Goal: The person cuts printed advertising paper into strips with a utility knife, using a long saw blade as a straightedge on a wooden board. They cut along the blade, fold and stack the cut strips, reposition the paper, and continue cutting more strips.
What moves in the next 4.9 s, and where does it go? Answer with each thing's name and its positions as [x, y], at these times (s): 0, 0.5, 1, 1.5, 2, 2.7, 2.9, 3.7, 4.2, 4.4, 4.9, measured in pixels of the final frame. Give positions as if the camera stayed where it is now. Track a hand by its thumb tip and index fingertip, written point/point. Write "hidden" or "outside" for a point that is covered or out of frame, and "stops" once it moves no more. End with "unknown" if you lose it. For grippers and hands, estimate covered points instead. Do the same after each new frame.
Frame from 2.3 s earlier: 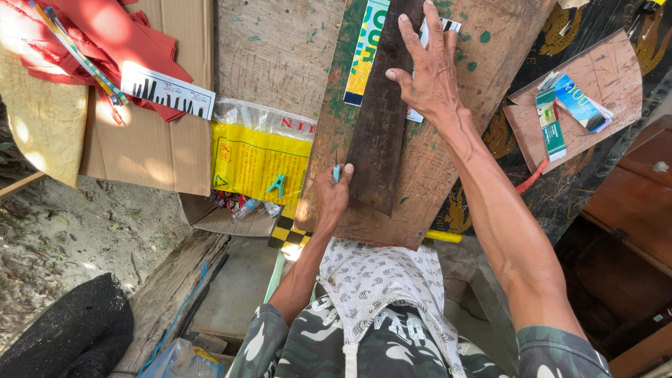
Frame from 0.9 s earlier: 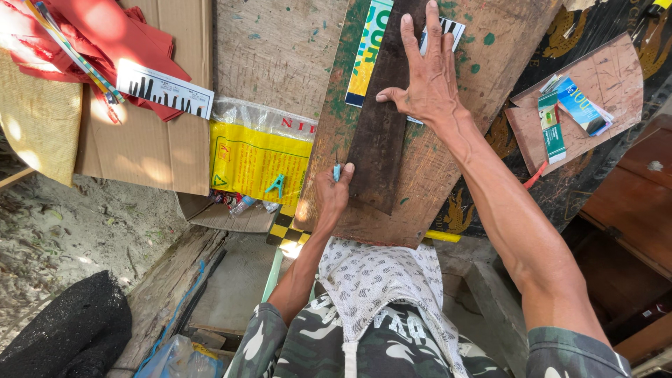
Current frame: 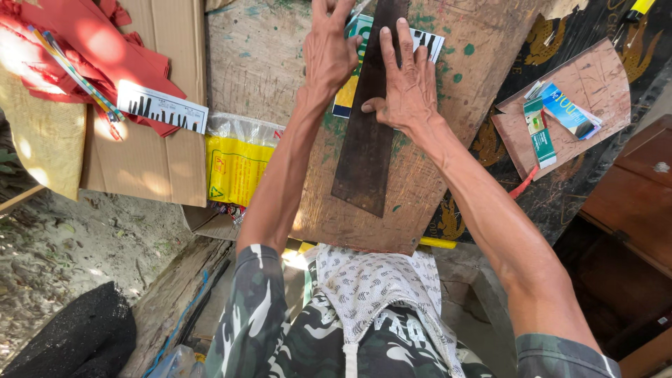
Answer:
light blue utility knife: [353, 18] [366, 20] [358, 29] [264, 35] [350, 68] [362, 48] [362, 47] [359, 71] [357, 85] [356, 90] [343, 146]
green and yellow printed paper strip: [350, 76] [350, 76] [350, 70] [283, 50] stops
left hand: [360, 34]/outside [367, 33]/[370, 1] [359, 32]/[356, 17] [285, 28]/[276, 15] [354, 71]/[353, 59] [363, 49]/[361, 44] [362, 47]/[360, 43] [365, 53]/[365, 51] [364, 58]/[364, 56] [354, 97]/[354, 94] [341, 151]/[342, 142]

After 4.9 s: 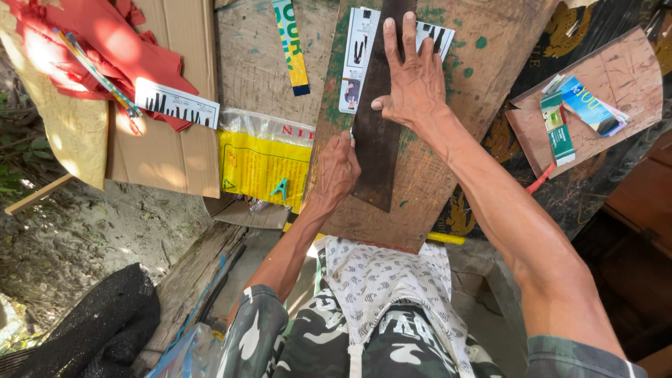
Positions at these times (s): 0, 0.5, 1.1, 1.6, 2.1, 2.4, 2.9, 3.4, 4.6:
light blue utility knife: [352, 140] [369, 45] [374, 44] [371, 58] [356, 127] [351, 140] [345, 32] [345, 29] [372, 40]
white paper strip with black print and photo: [358, 61] [358, 61] [358, 61] [358, 61] [358, 61] [358, 61] [364, 61] [359, 53] [344, 52]
left hand: [349, 145]/[351, 136] [370, 45]/[370, 40] [376, 36]/[373, 42] [372, 57]/[370, 63] [356, 122]/[356, 120] [350, 143]/[350, 142] [361, 46]/[345, 9] [361, 42]/[344, 30] [371, 41]/[369, 31]
right hand: [379, 111]/[390, 23] [383, 110]/[390, 23] [381, 112]/[389, 24] [389, 105]/[388, 23] [381, 109]/[373, 29] [382, 107]/[373, 26] [379, 110]/[388, 22] stops

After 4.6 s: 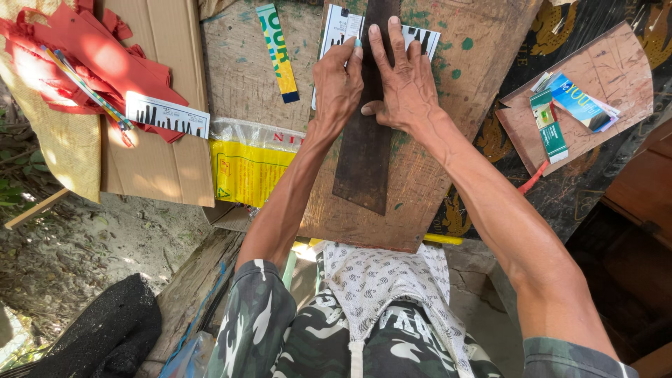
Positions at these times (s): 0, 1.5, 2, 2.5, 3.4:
light blue utility knife: [358, 45] [352, 108] [340, 147] [358, 20] [356, 59]
left hand: [358, 46]/[355, 37] [351, 110]/[350, 111] [339, 150]/[339, 145] [360, 30]/[358, 6] [357, 58]/[357, 48]

